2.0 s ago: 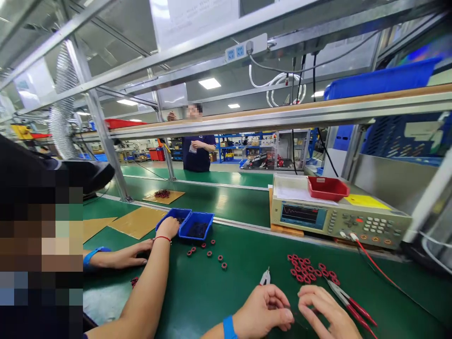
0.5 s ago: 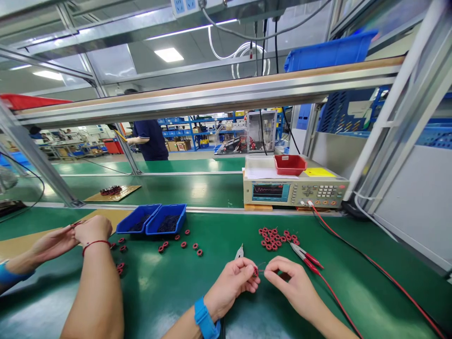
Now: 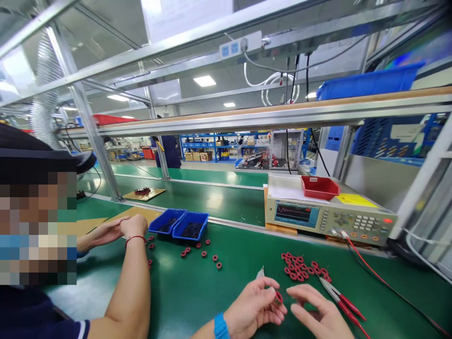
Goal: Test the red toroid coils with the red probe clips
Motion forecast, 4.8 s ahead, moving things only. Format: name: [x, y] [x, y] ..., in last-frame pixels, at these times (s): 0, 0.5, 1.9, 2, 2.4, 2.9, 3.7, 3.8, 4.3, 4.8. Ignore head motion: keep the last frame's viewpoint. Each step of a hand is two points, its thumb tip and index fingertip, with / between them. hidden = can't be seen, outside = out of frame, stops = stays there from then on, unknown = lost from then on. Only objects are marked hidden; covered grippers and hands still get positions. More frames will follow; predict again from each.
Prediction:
red toroid coil: [278, 298] [294, 313] [300, 314] stops
red and grey probe clip with black lead: [261, 275] [257, 280] [268, 284] [272, 291] [277, 302] [285, 318] stops
red and grey probe clip with red lead: [340, 299] [340, 299] [336, 297] [336, 297] [343, 300] [333, 310] [332, 305] [334, 299] [326, 306] [323, 311]
left hand: [275, 288]/[278, 288] [269, 286]/[263, 288] [268, 290]/[267, 292] [271, 293]/[273, 297] [282, 313]/[280, 311] [289, 331]/[290, 326] [291, 328]/[291, 322] [291, 327]/[290, 323] [291, 330]/[290, 325] [291, 331]/[290, 325]
right hand: [292, 305]/[285, 298] [292, 325]/[287, 317] unknown

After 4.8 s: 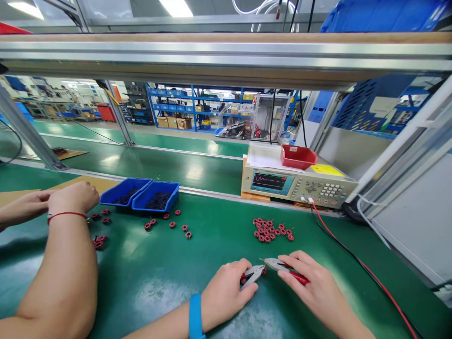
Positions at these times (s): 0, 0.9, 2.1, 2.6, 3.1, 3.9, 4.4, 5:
red and grey probe clip with red lead: [284, 268] [282, 270] [283, 269] [293, 265] [290, 269] [297, 275] stops
right hand: [282, 271]/[277, 264] [281, 272]/[276, 265] [280, 271]/[276, 264] [290, 267]/[285, 261] [286, 268]/[283, 265] [292, 274]/[286, 273] [291, 277]/[286, 278] [291, 274]/[285, 277]

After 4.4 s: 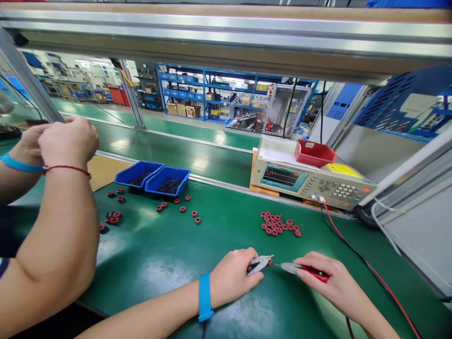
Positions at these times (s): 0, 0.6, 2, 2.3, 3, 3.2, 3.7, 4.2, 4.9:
red toroid coil: [270, 262] [271, 263] [224, 250] [182, 218] stops
red toroid coil: [297, 233] [297, 233] [297, 233] [297, 233] [292, 235] [283, 240] [269, 253] stops
red and grey probe clip with black lead: [258, 264] [258, 263] [214, 245] [227, 249] [250, 254] [250, 254] [254, 259] stops
red and grey probe clip with red lead: [301, 270] [302, 269] [297, 251] [298, 251] [311, 244] [301, 249] [287, 259] [286, 260] [295, 256]
left hand: [261, 276]/[258, 269] [259, 275]/[255, 271] [213, 254]/[214, 253] [224, 259]/[226, 254] [251, 264]/[250, 262] [252, 263]/[252, 261] [258, 267]/[257, 268] [259, 263]/[261, 260] [258, 266]/[259, 263]
right hand: [298, 269]/[291, 269] [298, 267]/[291, 268] [294, 254]/[288, 248] [299, 254]/[293, 248] [307, 245]/[303, 241] [299, 250]/[294, 246] [287, 262]/[282, 260] [286, 264]/[282, 263] [293, 258]/[288, 256]

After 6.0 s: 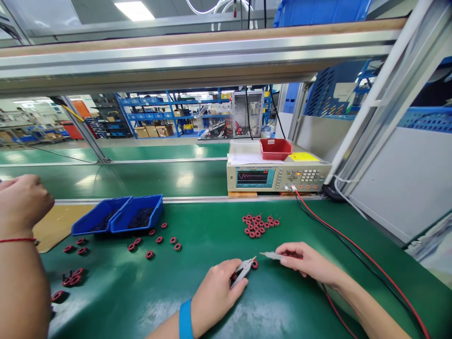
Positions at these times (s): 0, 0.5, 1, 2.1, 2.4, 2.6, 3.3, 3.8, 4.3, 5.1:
red toroid coil: [255, 266] [255, 266] [254, 265] [254, 265] [254, 265] [255, 265] [254, 266] [259, 273] stops
red and grey probe clip with black lead: [242, 269] [242, 270] [242, 270] [241, 270] [241, 269] [242, 270] [242, 270] [245, 277] stops
left hand: [244, 281]/[245, 277] [244, 281]/[244, 279] [244, 281]/[245, 278] [244, 281]/[246, 275] [244, 281]/[245, 277] [244, 281]/[245, 279] [244, 281]/[245, 278] [246, 290]/[250, 279] stops
right hand: [278, 259]/[276, 261] [280, 260]/[270, 256] [278, 263]/[269, 257] [279, 263]/[269, 259] [279, 264]/[269, 258] [280, 265]/[268, 259] [277, 269]/[266, 262] [282, 265]/[272, 254] [280, 274]/[268, 262] [280, 273]/[268, 260]

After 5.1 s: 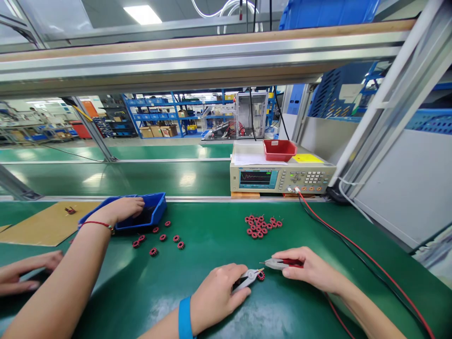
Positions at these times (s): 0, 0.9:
red and grey probe clip with red lead: [283, 264] [281, 273]
right hand: [283, 273]/[270, 261] [280, 285]/[270, 274]

